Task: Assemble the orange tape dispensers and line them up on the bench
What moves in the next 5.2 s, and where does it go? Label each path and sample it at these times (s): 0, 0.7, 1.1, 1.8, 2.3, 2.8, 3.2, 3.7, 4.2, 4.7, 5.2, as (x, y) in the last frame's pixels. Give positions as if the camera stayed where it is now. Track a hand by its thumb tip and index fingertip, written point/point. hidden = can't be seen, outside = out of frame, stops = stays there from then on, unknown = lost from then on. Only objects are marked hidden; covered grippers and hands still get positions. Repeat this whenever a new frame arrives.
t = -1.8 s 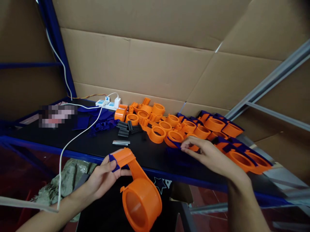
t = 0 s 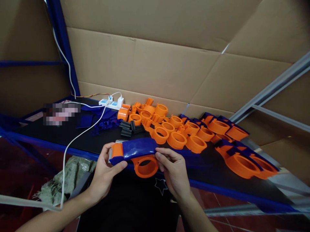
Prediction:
orange tape dispenser body: (138, 161) (136, 162) (136, 162) (128, 186) (128, 192) (146, 181) (247, 160) (221, 153) stops
curved blue cover: (139, 148) (139, 151) (139, 151) (146, 184) (145, 188) (148, 170) (244, 140) (224, 144) stops
orange tape dispenser body: (195, 143) (195, 143) (195, 143) (195, 143) (195, 143) (195, 143) (195, 143) (195, 143) (200, 141) (159, 165) (119, 179)
left hand: (126, 159)/(116, 143) (125, 164)/(113, 146) (126, 163)/(114, 145) (134, 202)/(126, 167) (129, 205)/(127, 173) (130, 177)/(128, 150) (131, 160)/(139, 151) (141, 173)/(148, 178) (141, 175)/(148, 180) (128, 163)/(134, 146) (120, 152)/(121, 142)
right hand: (156, 152)/(156, 149) (155, 157)/(155, 153) (155, 157)/(155, 154) (145, 199)/(143, 163) (145, 203)/(144, 166) (165, 188)/(154, 175) (268, 161)/(272, 152) (231, 144)/(232, 143) (195, 141)/(195, 132) (169, 191)/(163, 151) (130, 147)/(122, 141)

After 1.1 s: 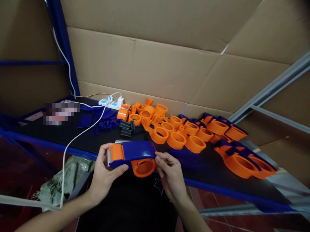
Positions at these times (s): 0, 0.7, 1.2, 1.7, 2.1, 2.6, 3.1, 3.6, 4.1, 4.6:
orange tape dispenser body: (136, 161) (128, 186) (128, 191) (146, 180) (244, 159) (220, 153) stops
curved blue cover: (139, 151) (146, 183) (144, 188) (147, 170) (241, 140) (222, 144) stops
orange tape dispenser body: (194, 143) (194, 143) (194, 143) (194, 143) (194, 143) (194, 143) (199, 141) (159, 165) (118, 179) (122, 180)
left hand: (126, 162)/(113, 145) (133, 201)/(125, 166) (128, 204)/(127, 172) (130, 176)/(128, 150) (130, 159)/(139, 150) (140, 173)/(148, 177) (140, 175)/(147, 179) (127, 163)/(133, 145) (120, 151)/(120, 142) (126, 152)/(127, 147)
right hand: (154, 156)/(154, 153) (144, 199)/(143, 163) (144, 202)/(143, 165) (165, 188)/(153, 175) (265, 161)/(270, 152) (230, 144)/(230, 143) (194, 141)/(194, 132) (168, 190)/(163, 150) (129, 147)/(122, 141) (132, 141)/(132, 143)

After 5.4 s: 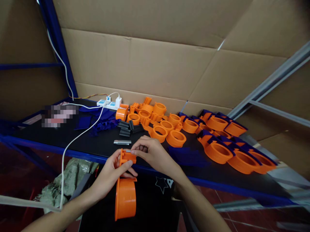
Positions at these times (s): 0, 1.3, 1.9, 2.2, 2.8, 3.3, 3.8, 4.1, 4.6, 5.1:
orange tape dispenser body: (125, 187) (121, 178) (120, 180) (121, 183) (123, 188) (124, 188) (115, 192) (116, 187) (118, 177) (116, 193)
serrated metal blade: (128, 151) (120, 143) (119, 145) (119, 146) (121, 151) (123, 152) (116, 151) (115, 147) (110, 142) (117, 148)
black roller: hidden (135, 129) (123, 149) (122, 149) (120, 155) (120, 156) (117, 157) (116, 152) (112, 147) (118, 153)
small blue side cap: hidden hidden hidden hidden hidden hidden hidden (112, 119) (122, 132) (130, 154)
left hand: (134, 160)/(133, 155) (122, 149)/(124, 145) (122, 150)/(124, 145) (119, 148)/(123, 151) (122, 153)/(123, 148) (125, 155)/(126, 153) (112, 151)/(120, 158) (111, 147)/(117, 150) (107, 142)/(120, 145) (115, 148)/(123, 173)
right hand: (133, 151)/(132, 153) (133, 131)/(132, 126) (128, 151)/(122, 146) (128, 157)/(120, 152) (130, 165)/(123, 166) (131, 170)/(123, 168) (115, 129)/(112, 125) (107, 121)/(108, 115) (125, 130)/(121, 126) (131, 159)/(125, 146)

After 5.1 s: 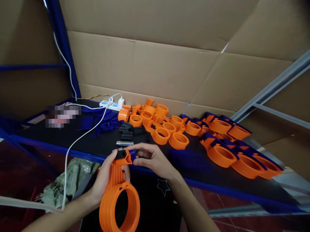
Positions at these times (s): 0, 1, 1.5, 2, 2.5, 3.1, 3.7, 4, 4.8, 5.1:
orange tape dispenser body: (120, 195) (121, 197) (125, 196) (128, 182) (128, 187) (129, 191) (134, 193) (130, 191) (131, 172) (134, 177)
serrated metal blade: (120, 150) (124, 151) (123, 147) (119, 149) (123, 150) (127, 151) (125, 153) (124, 149) hidden hidden
small blue side cap: (133, 155) (133, 160) (131, 153) (131, 152) (126, 155) (120, 159) (123, 164) (117, 158) (115, 151) (116, 155)
curved blue cover: hidden hidden hidden hidden (189, 158) (181, 156) (159, 162) (153, 149) (157, 148) (141, 157)
left hand: (118, 149)/(126, 174) (130, 160)/(129, 159) (119, 156)/(130, 149) (117, 159)/(123, 147) (114, 147)/(135, 148) (124, 155)/(140, 161) (125, 156)/(137, 154) (119, 150)/(136, 151) (117, 146)/(125, 141) (119, 152)/(122, 141)
right hand: (135, 160)/(128, 147) (135, 166)/(131, 155) (138, 160)/(133, 158) (124, 197)/(127, 176) (139, 177)/(132, 180) (186, 159)/(185, 160) (169, 147)/(165, 140) (170, 144)/(171, 141) (163, 163)/(163, 149) (150, 170)/(149, 158)

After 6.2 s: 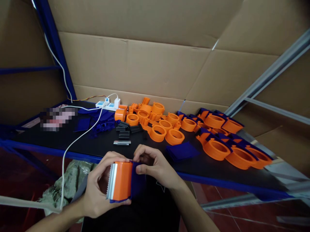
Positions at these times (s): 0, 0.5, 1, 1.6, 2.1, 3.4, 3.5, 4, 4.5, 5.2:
orange tape dispenser body: (124, 181) (133, 172) (212, 134) (202, 140) (197, 138) (196, 141) stops
serrated metal blade: (111, 181) (108, 150) hidden hidden hidden hidden hidden hidden hidden hidden
small blue side cap: (120, 200) (110, 160) hidden hidden hidden hidden hidden hidden hidden hidden
curved blue cover: (139, 180) (136, 160) (216, 122) (205, 131) (199, 130) (198, 132) stops
orange tape dispenser body: (172, 119) (172, 119) (172, 119) (172, 119) (172, 119) (173, 108) (179, 101) (123, 177) (116, 179) (117, 178)
left hand: (130, 195)/(125, 160) (118, 158)/(115, 144) (129, 162)/(139, 158) (135, 168)/(144, 174) (137, 169)/(145, 175) (137, 170)/(144, 178) (135, 167)/(143, 172) (120, 152)/(124, 144) (120, 152)/(127, 149) (120, 150)/(128, 148)
right hand: (134, 171)/(136, 161) (143, 177)/(135, 158) (221, 129)/(224, 127) (206, 134)/(209, 132) (202, 134)/(204, 131) (174, 104)/(177, 100) (177, 103)/(181, 98) (134, 162)/(129, 161) (128, 147)/(126, 148) (131, 141)/(130, 142)

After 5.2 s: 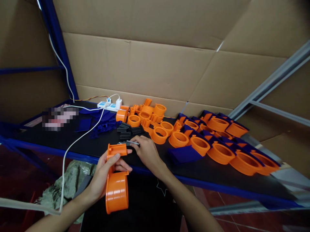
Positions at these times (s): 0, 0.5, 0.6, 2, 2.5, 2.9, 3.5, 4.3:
orange tape dispenser body: (117, 182) (118, 180) (120, 180) (124, 186) (126, 192) (115, 184) (114, 187) (114, 191)
serrated metal blade: (133, 142) (138, 137) (141, 137) (142, 148) (136, 155) (147, 144) (115, 148) (121, 151)
left hand: (121, 152)/(129, 149) (124, 152)/(129, 150) (125, 152)/(130, 150) (133, 163)/(133, 155) (136, 167)/(134, 160) (123, 153)/(130, 153) (116, 149)/(130, 156) (121, 151)/(130, 158)
right hand: (132, 143)/(131, 143) (135, 139)/(136, 138) (137, 138)/(138, 137) (138, 152)/(139, 151) (136, 155)/(136, 156) (144, 143)/(145, 144) (133, 139)/(132, 138) (111, 132)/(110, 129)

